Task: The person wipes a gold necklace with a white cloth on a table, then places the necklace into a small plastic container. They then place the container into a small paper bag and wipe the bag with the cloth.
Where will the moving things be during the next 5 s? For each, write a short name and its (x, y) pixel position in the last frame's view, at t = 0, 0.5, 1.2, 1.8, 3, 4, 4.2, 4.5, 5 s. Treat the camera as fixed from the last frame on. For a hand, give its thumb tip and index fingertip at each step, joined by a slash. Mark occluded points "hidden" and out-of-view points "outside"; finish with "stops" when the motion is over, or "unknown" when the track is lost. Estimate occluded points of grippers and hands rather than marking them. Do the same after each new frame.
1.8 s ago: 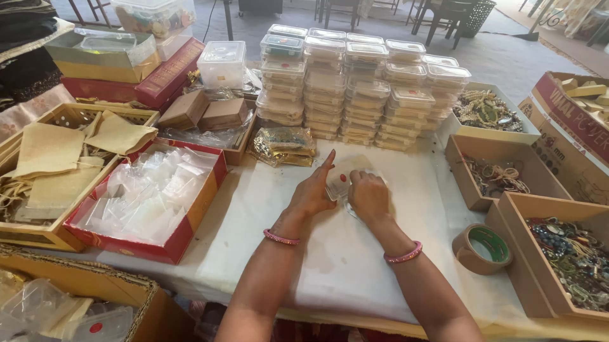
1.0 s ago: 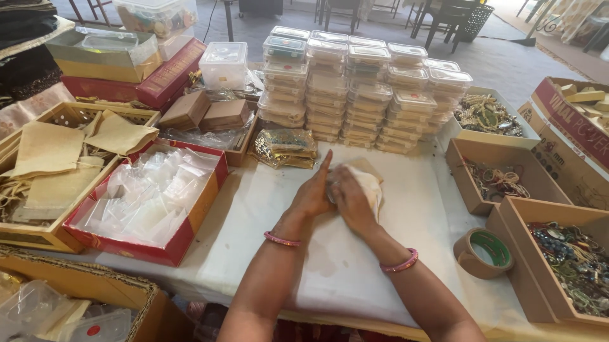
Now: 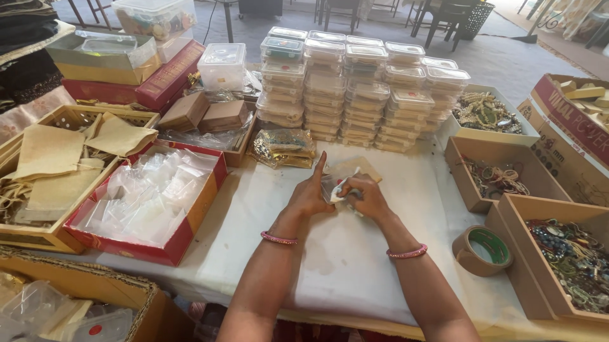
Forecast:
small clear plastic container with red sticker: (336, 185) (340, 185) (335, 187) (335, 186) (361, 163) (331, 151) (339, 153) (357, 172) (343, 159)
white wiping cloth: (347, 190) (381, 184) (374, 188) (371, 191) (366, 173) (343, 178) (350, 171) (362, 182) (336, 193)
left hand: (333, 211)/(322, 151) (333, 209)/(327, 152) (333, 208)/(333, 152) (337, 207)/(326, 151) (347, 176)/(358, 174) (303, 154)/(328, 151) (321, 160)/(341, 156) (344, 177)/(351, 162) (337, 169)/(328, 148)
right hand: (351, 197)/(345, 193) (360, 183)/(354, 175) (342, 192)/(336, 186) (342, 199)/(339, 193) (373, 162)/(391, 142) (324, 198)/(320, 172) (324, 195)/(323, 166) (374, 162)/(386, 147) (346, 174)/(364, 157)

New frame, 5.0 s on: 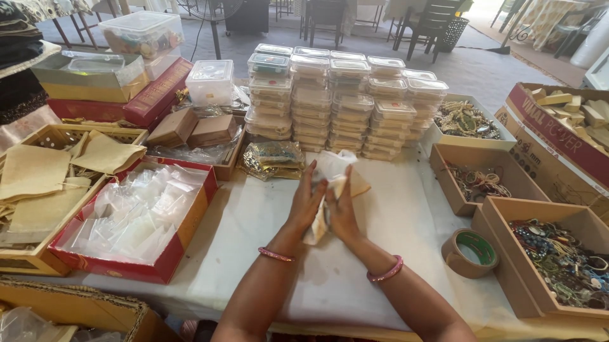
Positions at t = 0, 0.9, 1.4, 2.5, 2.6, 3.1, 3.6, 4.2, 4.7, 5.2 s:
small clear plastic container with red sticker: (330, 171) (299, 174) (318, 187) (326, 182) (339, 179) (301, 169) (325, 192) (325, 176) (337, 178) (336, 188)
white wiping cloth: (324, 204) (309, 211) (327, 202) (328, 213) (332, 209) (313, 204) (340, 203) (335, 204) (348, 200) (364, 188)
left hand: (324, 181)/(315, 161) (275, 165)/(308, 163) (310, 175)/(325, 166) (321, 197)/(315, 167) (332, 200)/(327, 173) (278, 168)/(304, 161) (309, 170)/(330, 175) (330, 183)/(315, 161) (339, 209)/(343, 174) (337, 209)/(318, 158)
right hand: (333, 186)/(350, 168) (315, 225)/(301, 209) (318, 208)/(328, 178) (333, 196)/(327, 183) (341, 187)/(335, 173) (310, 213)/(306, 184) (345, 180)/(348, 161) (338, 182)/(342, 177) (357, 172)/(361, 172) (371, 172)/(378, 165)

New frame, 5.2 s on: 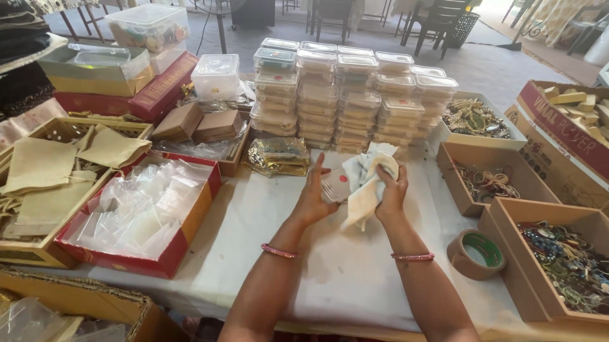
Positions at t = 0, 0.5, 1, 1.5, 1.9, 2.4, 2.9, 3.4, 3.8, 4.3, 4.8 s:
small clear plastic container with red sticker: (339, 183) (318, 178) (319, 177) (324, 178) (345, 182) (314, 181) (308, 178) (320, 173) (323, 176) (327, 171) (312, 168)
white wiping cloth: (367, 184) (342, 189) (350, 188) (338, 185) (362, 184) (342, 179) (334, 180) (345, 181) (338, 176) (340, 174) (327, 190)
left hand: (339, 204)/(321, 153) (333, 185)/(317, 163) (329, 179)/(319, 163) (336, 182)/(329, 165) (342, 205)/(338, 168) (321, 187)/(304, 157) (311, 167)/(325, 174) (306, 167)/(332, 163) (312, 171)/(333, 163) (323, 184)/(326, 152) (286, 163)/(312, 150)
right hand: (375, 168)/(383, 161) (346, 192)/(340, 173) (354, 186)/(351, 173) (341, 194)/(339, 175) (367, 181)/(369, 162) (328, 195)/(321, 187) (319, 203)/(315, 188) (322, 195)/(328, 167) (328, 194)/(328, 178) (333, 190)/(334, 173) (332, 191)/(332, 184)

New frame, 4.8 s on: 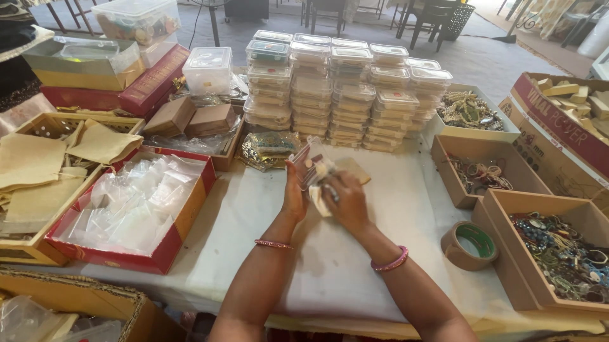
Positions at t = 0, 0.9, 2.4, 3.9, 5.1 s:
small clear plastic container with red sticker: (308, 164) (319, 158) (300, 165) (283, 183) (283, 183)
white wiping cloth: (324, 186) (323, 186) (400, 168) (401, 179) (401, 179)
small tan pouch: (353, 171) (353, 171) (353, 171) (330, 183) (345, 177)
left hand: (283, 160)/(308, 147) (311, 169)/(318, 150) (295, 166)/(300, 153) (315, 193)/(317, 191) (336, 206)/(338, 208)
right hand: (329, 187)/(329, 180) (325, 196)/(325, 183) (383, 173)/(379, 158) (356, 196)/(354, 196) (356, 214)/(350, 208)

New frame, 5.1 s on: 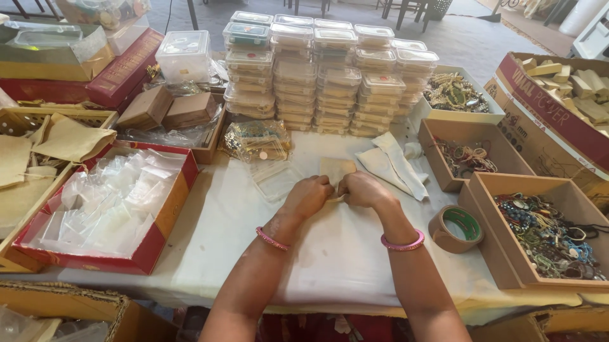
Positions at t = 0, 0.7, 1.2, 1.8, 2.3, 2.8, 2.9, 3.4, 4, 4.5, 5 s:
small clear plastic container with red sticker: (272, 174) (272, 174) (272, 174) (273, 171) (292, 168) (305, 166) (305, 166) (307, 168) (314, 176) (313, 183) (296, 174)
small tan pouch: (336, 175) (344, 186) (345, 190) (334, 165) (313, 176) (312, 181) (312, 182) (315, 185) (315, 182) (314, 187) (301, 177)
left hand: (327, 194)/(329, 196) (335, 180)/(332, 178) (335, 181)/(334, 179) (267, 150)/(243, 147) (287, 169)/(286, 160) (305, 187)/(306, 181) (304, 186)/(306, 183) (303, 184)/(296, 186) (278, 147)/(299, 156) (305, 165)/(298, 179) (288, 164)/(282, 149)
right hand: (347, 202)/(341, 196) (349, 176)/(344, 172) (348, 181)/(347, 180) (339, 168)/(338, 153) (326, 178)/(320, 172) (321, 179)/(318, 175) (321, 182)/(317, 177) (324, 194)/(316, 184) (363, 148)/(341, 142) (323, 181)/(325, 181) (320, 186)/(312, 178)

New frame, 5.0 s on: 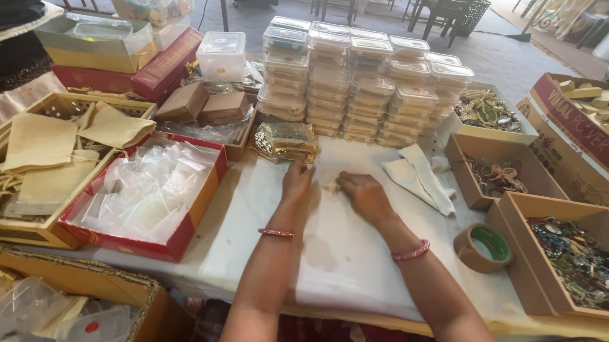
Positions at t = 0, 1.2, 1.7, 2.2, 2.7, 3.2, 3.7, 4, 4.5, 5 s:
small clear plastic container with red sticker: (325, 178) (327, 143) stops
small tan pouch: (327, 181) (327, 144) stops
gold necklace: hidden hidden hidden hidden hidden hidden hidden hidden (464, 113) (496, 81)
left hand: (312, 167)/(307, 153) (332, 199)/(325, 170) (369, 166)/(363, 138) (419, 200)/(444, 193) (415, 179)/(436, 182) (409, 182)/(410, 175) (411, 189)/(410, 183) stops
right hand: (344, 192)/(337, 183) (406, 162)/(416, 159) (521, 135)/(540, 135) (550, 100)/(579, 102) (524, 104)/(546, 101) (459, 118)/(451, 117) (464, 126)/(465, 115) (466, 128)/(463, 125) (467, 111)/(472, 109) (525, 50)/(524, 44)

